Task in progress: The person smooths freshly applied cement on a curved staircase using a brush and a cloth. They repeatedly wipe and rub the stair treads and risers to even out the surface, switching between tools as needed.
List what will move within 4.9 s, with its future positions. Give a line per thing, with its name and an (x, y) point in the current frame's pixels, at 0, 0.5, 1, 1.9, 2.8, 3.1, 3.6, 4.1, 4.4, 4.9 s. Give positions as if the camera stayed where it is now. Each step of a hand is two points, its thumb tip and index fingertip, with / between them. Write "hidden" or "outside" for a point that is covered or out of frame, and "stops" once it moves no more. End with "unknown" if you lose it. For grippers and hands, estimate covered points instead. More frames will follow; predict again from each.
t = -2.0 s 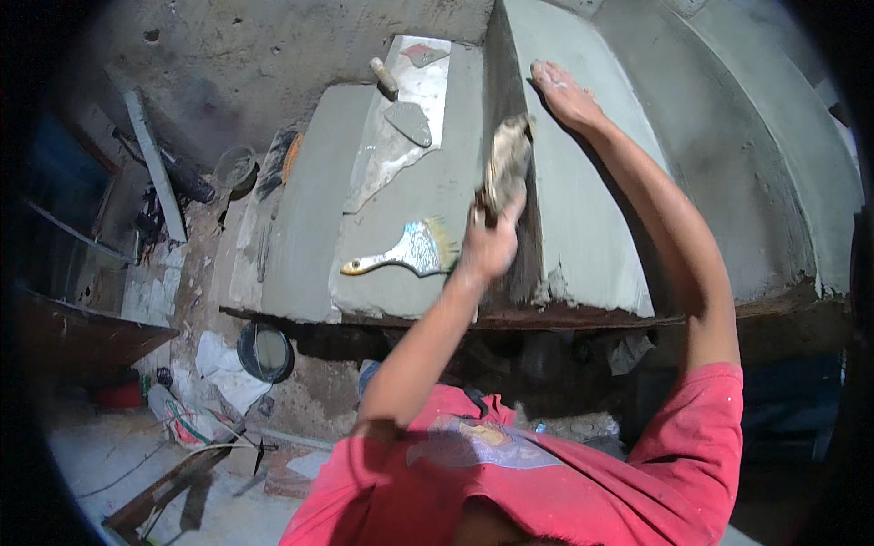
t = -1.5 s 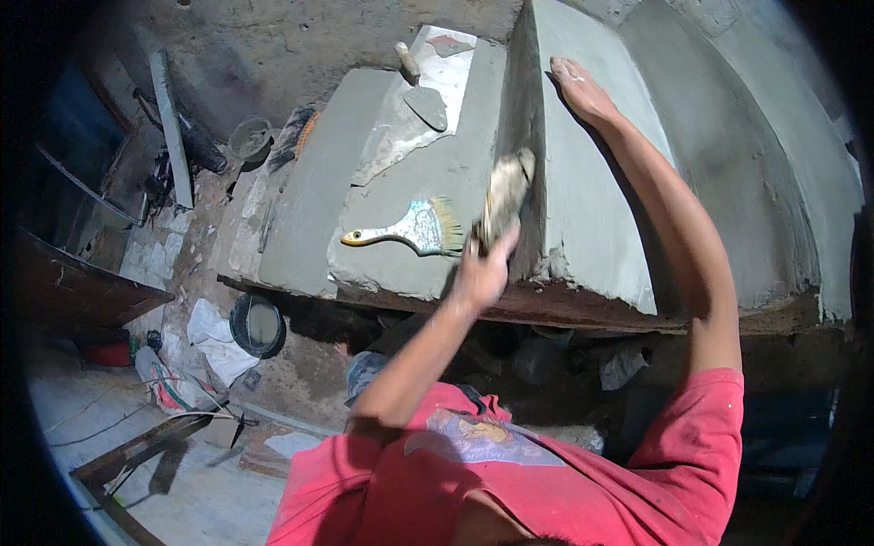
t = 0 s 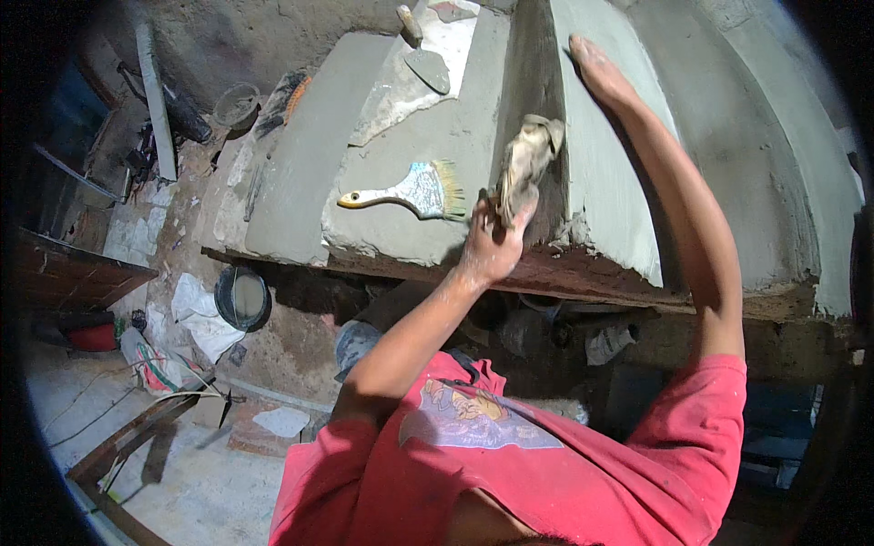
cement-stained cloth: (527, 164) (530, 217) (511, 181) (509, 128) (543, 99) (550, 96) (524, 61) (551, 47) (548, 39) (529, 20)
left hand: (528, 221)/(535, 207) (532, 238)/(542, 201) (517, 218)/(520, 201) (519, 166)/(507, 168) (545, 112)/(525, 117) (551, 110)/(530, 111) (540, 79)/(526, 89) (551, 65)/(532, 73) (545, 55)/(533, 61) (544, 24)/(533, 36)
right hand: (569, 46)/(573, 38) (600, 169)/(596, 134) (599, 175)/(593, 137) (596, 180)/(592, 141) (593, 83)/(597, 76) (592, 82)/(598, 72) (590, 81)/(597, 73) (580, 46)/(590, 44) stops

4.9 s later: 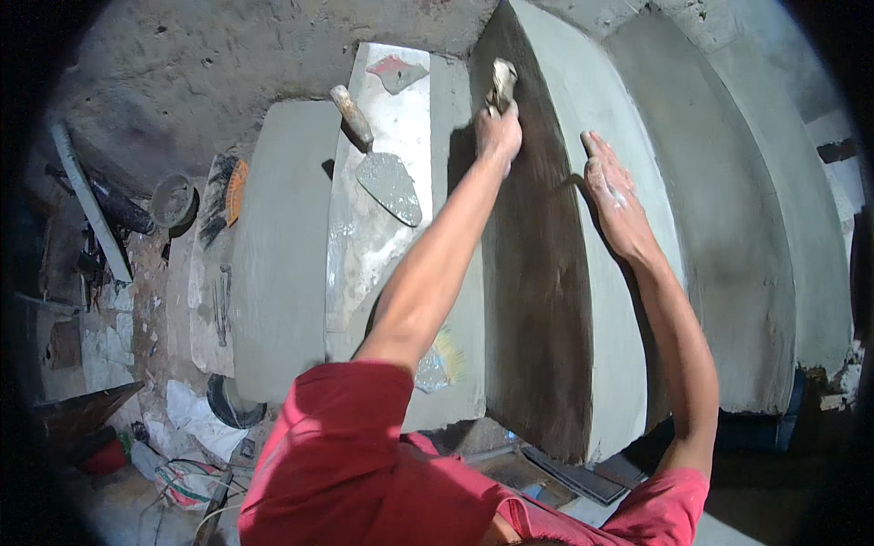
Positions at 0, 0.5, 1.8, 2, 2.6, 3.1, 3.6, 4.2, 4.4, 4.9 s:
cement-stained cloth: (501, 85) (509, 30) (496, 217) (485, 280) (468, 125) (459, 260) (415, 277) (500, 428) (438, 316) (524, 450)
left hand: (524, 93)/(505, 101) (516, 57)/(496, 60) (509, 247)/(477, 244) (481, 297)/(466, 270) (475, 157)/(457, 155) (480, 291)/(459, 275) (449, 320)/(438, 292) (480, 442)/(466, 416) (463, 361)/(446, 344) (492, 475)/(503, 441)
right hand: (590, 165)/(591, 138) (588, 169)/(591, 140) (572, 154)/(586, 127) (573, 151)/(581, 125) (561, 158)/(576, 126) (565, 148)/(565, 123) (566, 128)/(564, 100) (572, 127)/(558, 103) stops

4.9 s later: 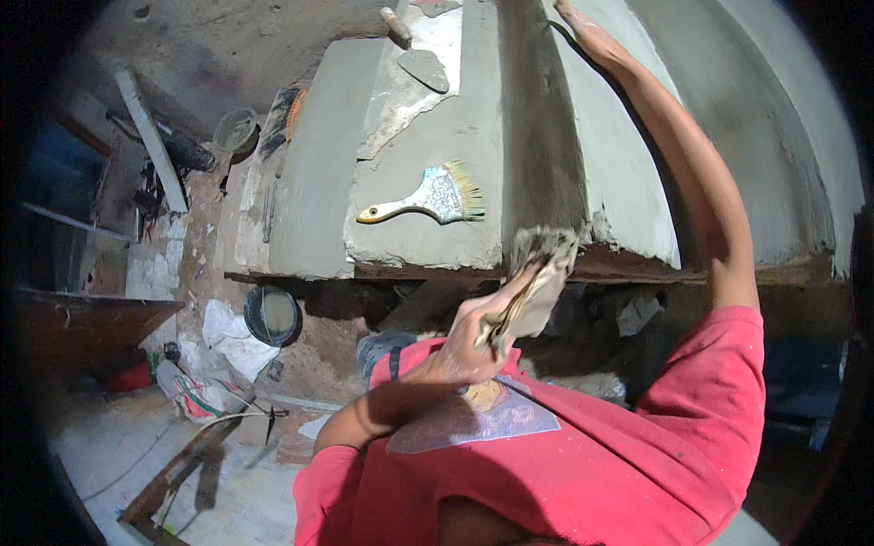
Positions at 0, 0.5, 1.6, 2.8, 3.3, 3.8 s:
cement-stained cloth: (534, 280) (539, 155) (505, 143) (366, 285) (410, 334) (411, 407)
left hand: (498, 314)/(510, 261) (529, 204)/(511, 191) (494, 195)/(486, 184) (348, 327)/(355, 303) (373, 341)/(385, 315) (351, 386)/(364, 356)
right hand: (561, 6)/(557, 6) (562, 6)/(557, 4) (604, 175)/(612, 129) (606, 240)/(629, 187) (459, 362)/(463, 331) (485, 447)/(462, 396)

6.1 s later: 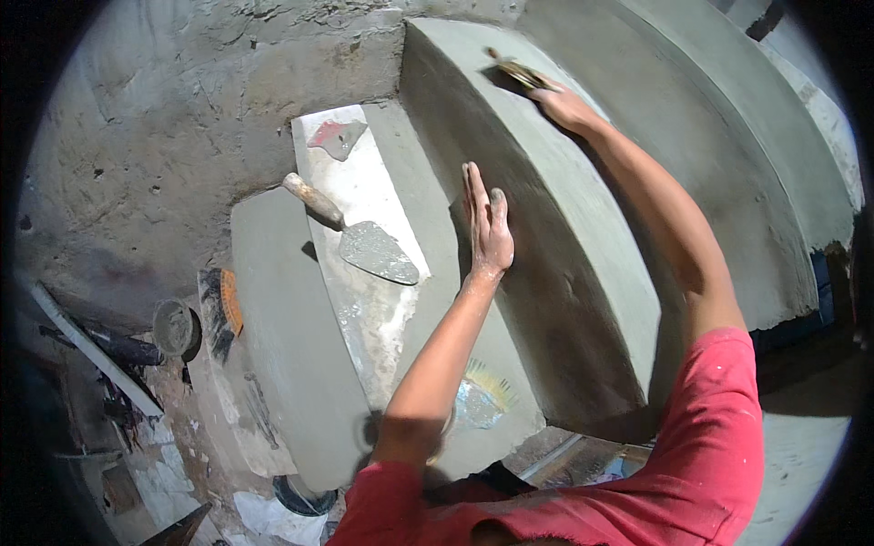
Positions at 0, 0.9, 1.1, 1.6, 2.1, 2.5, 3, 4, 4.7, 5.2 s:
cement-stained cloth: (519, 74) (495, 34) (434, 27) (445, 33) (560, 182) (601, 52) (449, 60) (777, 352) (737, 345) (594, 224)
left hand: (498, 190)/(470, 164) (488, 201)/(459, 174) (486, 200)/(458, 173) (485, 200)/(457, 173) (477, 195)/(452, 173) (479, 197)/(454, 173) (478, 202)/(453, 173) (581, 135)/(554, 89) (646, 259)/(628, 202) (468, 255)/(466, 230)
right hand: (536, 101)/(527, 76) (496, 48)/(510, 61) (455, 42)/(462, 47) (459, 43)/(465, 46) (598, 217)/(552, 173) (637, 63)/(618, 45) (486, 73)/(473, 69) (770, 388)/(777, 369) (736, 372)/(739, 339) (602, 254)/(576, 208)

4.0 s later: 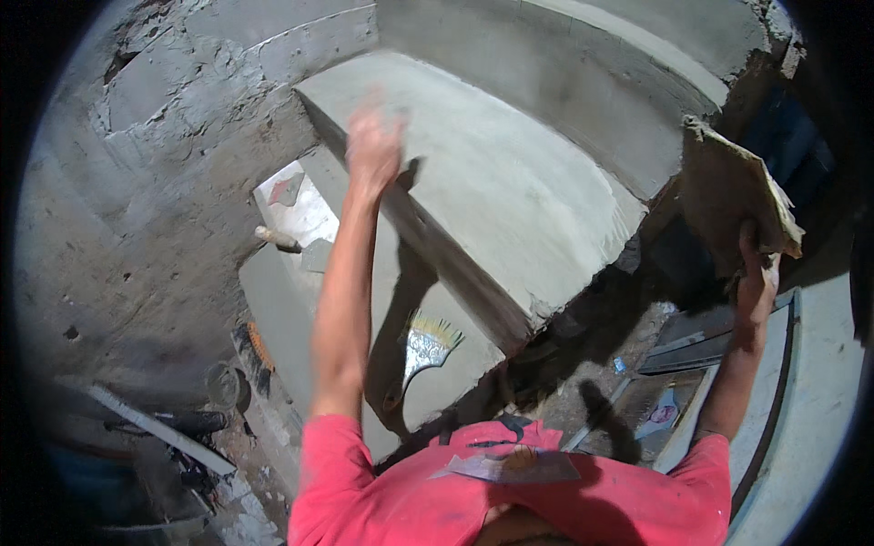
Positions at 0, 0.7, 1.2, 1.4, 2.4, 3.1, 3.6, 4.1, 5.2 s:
cement-stained cloth: (735, 195) (657, 205) (435, 169) (385, 121) (497, 163) (670, 316) (606, 348) (562, 343) (447, 514)
left hand: (401, 113)/(379, 93) (518, 173)/(490, 136) (384, 236)/(384, 220) (396, 241)/(407, 226) (403, 230)/(387, 215) (458, 127)/(426, 101) (569, 193)/(527, 150) (543, 373)/(518, 336) (454, 542)/(427, 532)
right hand: (745, 238)/(748, 214) (676, 235)/(671, 201) (467, 187)/(421, 165) (389, 137)/(366, 121) (516, 183)/(482, 160) (687, 335)/(688, 327) (620, 350)/(615, 353) (574, 344)/(568, 349) (469, 536)/(461, 528)

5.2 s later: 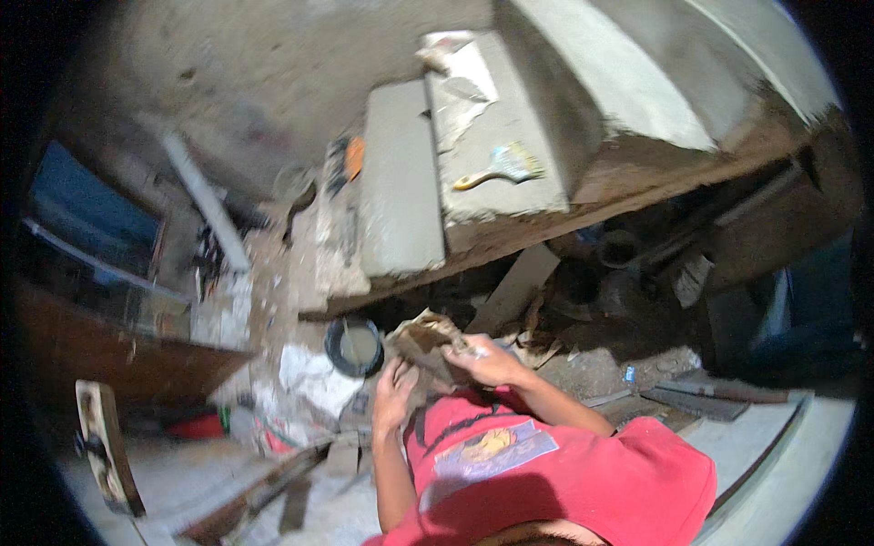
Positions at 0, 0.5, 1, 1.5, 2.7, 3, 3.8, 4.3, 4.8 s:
cement-stained cloth: (427, 347) (424, 320) (367, 173) (359, 159) (296, 179) (313, 210) (324, 208) stops
left hand: (416, 373)/(397, 355) (400, 365)/(392, 360) (359, 304)/(355, 297) (354, 266)/(365, 267) (315, 257)/(314, 252) (323, 257)/(323, 255) (326, 359)/(325, 363) (312, 341)/(317, 349) (367, 86)/(368, 82)
right hand: (442, 353)/(438, 350) (423, 346)/(426, 348) (382, 278)/(381, 281) (403, 212)/(404, 210) (410, 235)/(408, 234) (439, 223)/(442, 218) (491, 179)/(519, 172) (506, 152)/(521, 148) (487, 194)/(509, 182)

